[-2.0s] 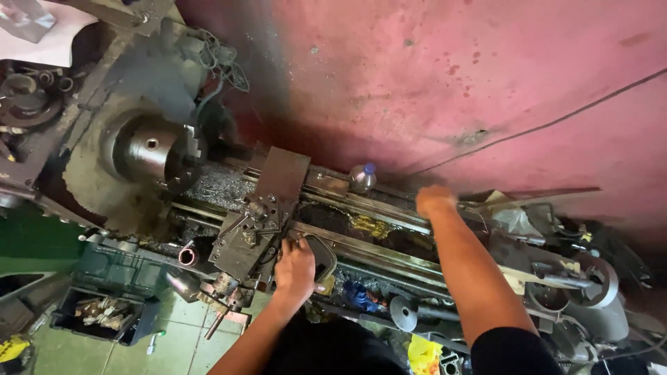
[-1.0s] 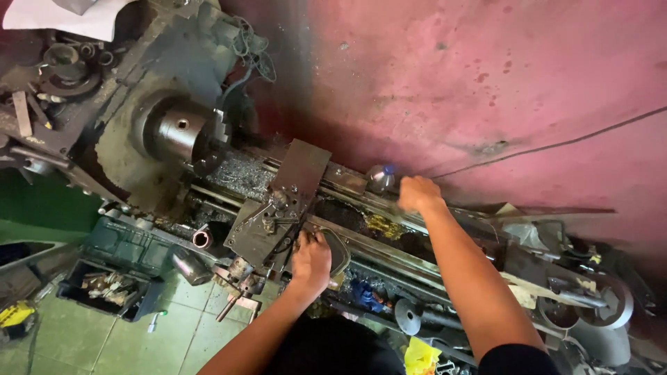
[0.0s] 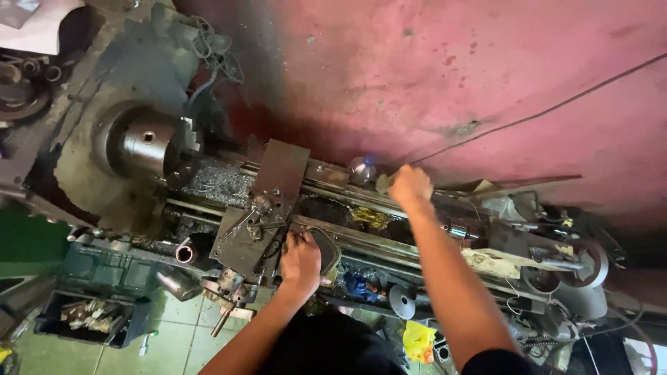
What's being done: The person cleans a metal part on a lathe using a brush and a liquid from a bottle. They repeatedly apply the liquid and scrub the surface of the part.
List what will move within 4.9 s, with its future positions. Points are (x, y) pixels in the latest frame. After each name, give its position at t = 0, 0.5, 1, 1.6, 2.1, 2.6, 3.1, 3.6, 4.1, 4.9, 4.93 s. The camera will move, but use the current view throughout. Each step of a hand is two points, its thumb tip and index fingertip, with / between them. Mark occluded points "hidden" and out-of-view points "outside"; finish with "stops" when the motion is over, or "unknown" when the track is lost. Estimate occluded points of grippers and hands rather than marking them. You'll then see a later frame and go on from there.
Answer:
small brush with red handle: (386, 183) (384, 214) (384, 221) (371, 224) (399, 196) (390, 213) (387, 218) (438, 192) (376, 216) (358, 199) (355, 197)
left hand: (320, 253)/(310, 240) (326, 279)/(309, 240) (322, 281)/(309, 242) (326, 273)/(309, 236) (327, 286)/(306, 236) (326, 286)/(307, 237) (327, 285)/(308, 237) (329, 292)/(306, 239) (323, 253)/(313, 238) (324, 279)/(309, 235) (324, 283)/(309, 236)
right hand: (397, 187)/(401, 181) (386, 226)/(393, 223) (385, 235)/(389, 230) (368, 235)/(371, 238) (397, 214)/(399, 211) (393, 231)/(394, 227) (392, 228)/(397, 236) (410, 206)/(409, 206) (381, 229)/(385, 224) (363, 208)/(367, 204) (367, 207)/(371, 203)

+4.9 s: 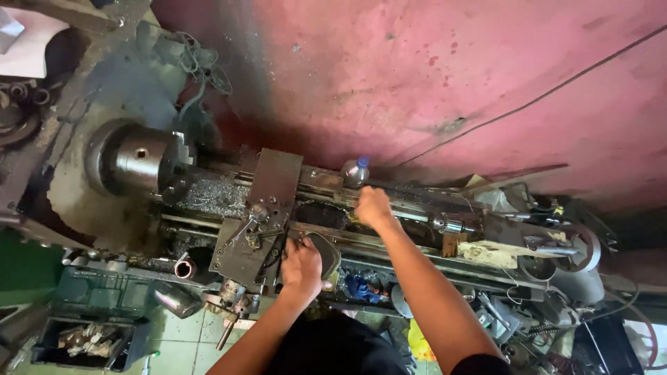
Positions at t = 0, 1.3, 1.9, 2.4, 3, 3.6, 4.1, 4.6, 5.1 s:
small brush with red handle: (351, 199) (326, 191) (368, 207) (378, 208) (343, 194) (376, 196) (385, 184) (377, 186) (372, 185)
shallow metal oil tin: (322, 256) (323, 254) (330, 243) (328, 229) stops
left hand: (326, 286)/(308, 241) (330, 286)/(303, 243) (341, 271)/(308, 228) (339, 260)/(306, 213) stops
right hand: (363, 208)/(367, 203) (323, 188)/(325, 182) (364, 206)/(360, 201) (380, 206)/(379, 205) (339, 196)/(337, 195) (375, 192)/(379, 195) (390, 189)/(386, 185) (379, 189)/(377, 187) (369, 192)/(365, 186)

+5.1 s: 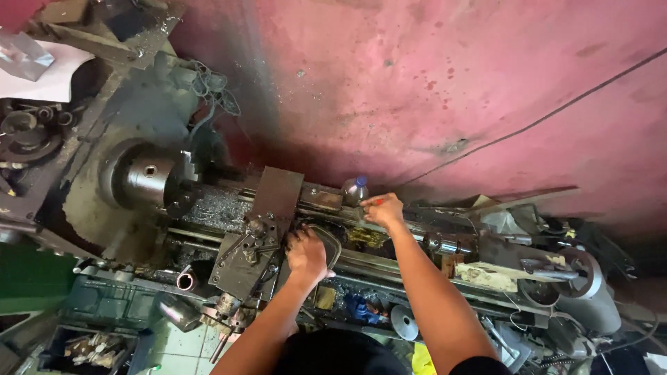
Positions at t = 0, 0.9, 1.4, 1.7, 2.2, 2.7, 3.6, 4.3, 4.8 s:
small brush with red handle: (370, 204) (400, 212) (396, 215) (396, 204) (367, 206) (386, 215) hidden hidden (354, 211)
left hand: (333, 277)/(304, 230) (330, 274)/(304, 229) (327, 258)/(304, 227) (328, 270)/(305, 229) stops
right hand: (366, 210)/(363, 204) (402, 219)/(412, 208) (392, 215)/(393, 210) (395, 203)/(403, 207) (362, 202)/(362, 203) (401, 211)/(404, 209) (425, 210)/(430, 209) (424, 210)/(429, 208) (359, 209)/(372, 202)

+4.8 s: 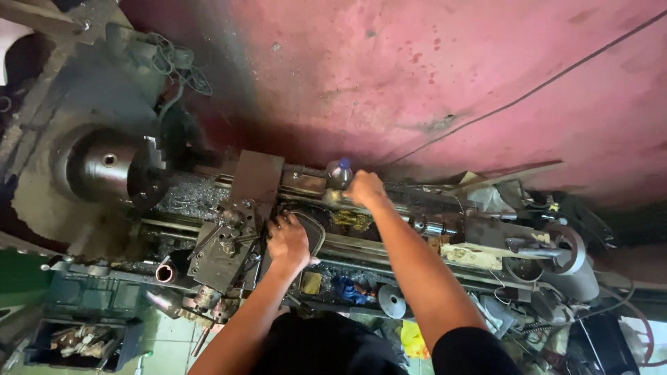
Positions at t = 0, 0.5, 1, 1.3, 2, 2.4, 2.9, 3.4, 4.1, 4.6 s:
small brush with red handle: (338, 195) (352, 198) (366, 201) (421, 215) hidden hidden hidden (401, 211) (368, 212) (370, 188)
left hand: (314, 260)/(290, 218) (316, 262)/(286, 216) (319, 265)/(287, 217) (314, 255)/(285, 214) (316, 261)/(287, 215) (318, 266)/(287, 218) (317, 258)/(288, 216) (304, 238)/(291, 215) (297, 236)/(288, 214) (299, 234)/(291, 216)
right hand: (343, 193)/(356, 185) (412, 191)/(417, 190) (374, 196)/(381, 186) (427, 196)/(434, 190) (401, 189)/(404, 186) (372, 193)/(375, 190) (410, 197)/(414, 196) (405, 194)/(408, 193) (375, 201)/(380, 196) (382, 186)/(386, 183)

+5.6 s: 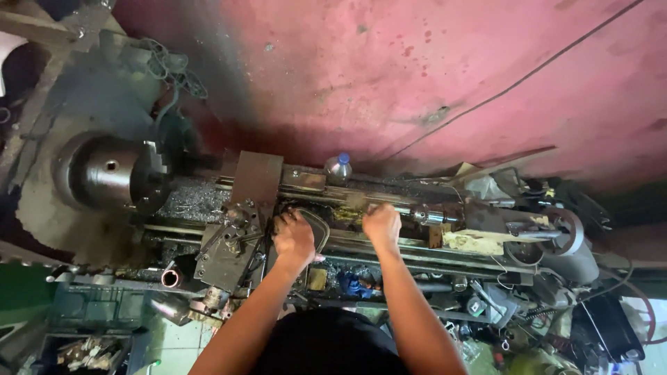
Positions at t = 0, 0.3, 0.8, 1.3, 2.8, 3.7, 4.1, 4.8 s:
small brush with red handle: (360, 204) (368, 217) (373, 224) (374, 223) (353, 217) stops
left hand: (313, 252)/(293, 212) (305, 238)/(294, 211) (311, 242)/(297, 210) (315, 255)/(295, 212) (316, 260)/(295, 213) (313, 264)/(295, 215) (307, 259)/(294, 213) (304, 259)/(294, 214)
right hand: (373, 215)/(373, 222) (377, 223)/(376, 229) (378, 232)/(376, 236) (379, 235)/(377, 240) (346, 214)/(350, 212) (350, 223)/(355, 222) (361, 217)/(358, 217) (360, 218)/(360, 218)

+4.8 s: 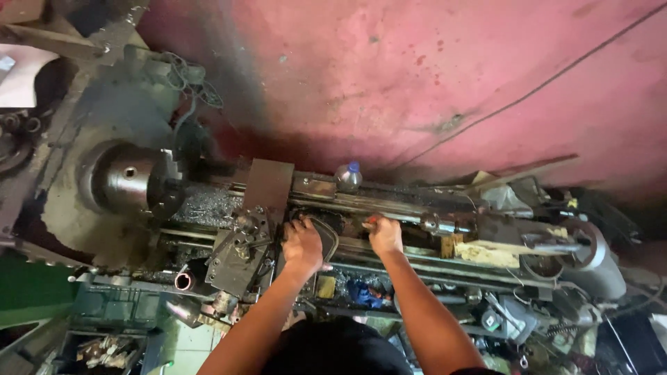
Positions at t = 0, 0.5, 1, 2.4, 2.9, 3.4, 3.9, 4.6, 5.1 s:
small brush with red handle: (368, 223) (361, 219) (373, 220) (387, 226) (378, 225) (375, 226) (375, 234) (376, 224) (366, 224)
left hand: (312, 264)/(303, 219) (318, 270)/(303, 219) (320, 271)/(302, 219) (315, 263)/(301, 219) (325, 269)/(300, 219) (325, 270)/(316, 217) (334, 264)/(318, 218) (341, 259)/(319, 216) (348, 259)/(322, 214)
right hand: (370, 225)/(370, 224) (360, 229)/(360, 226) (369, 227)/(372, 228) (389, 228)/(386, 226) (377, 221)/(378, 224) (368, 227)/(372, 230) (369, 234)/(370, 235) (367, 225)/(366, 226) (363, 229)/(363, 229)

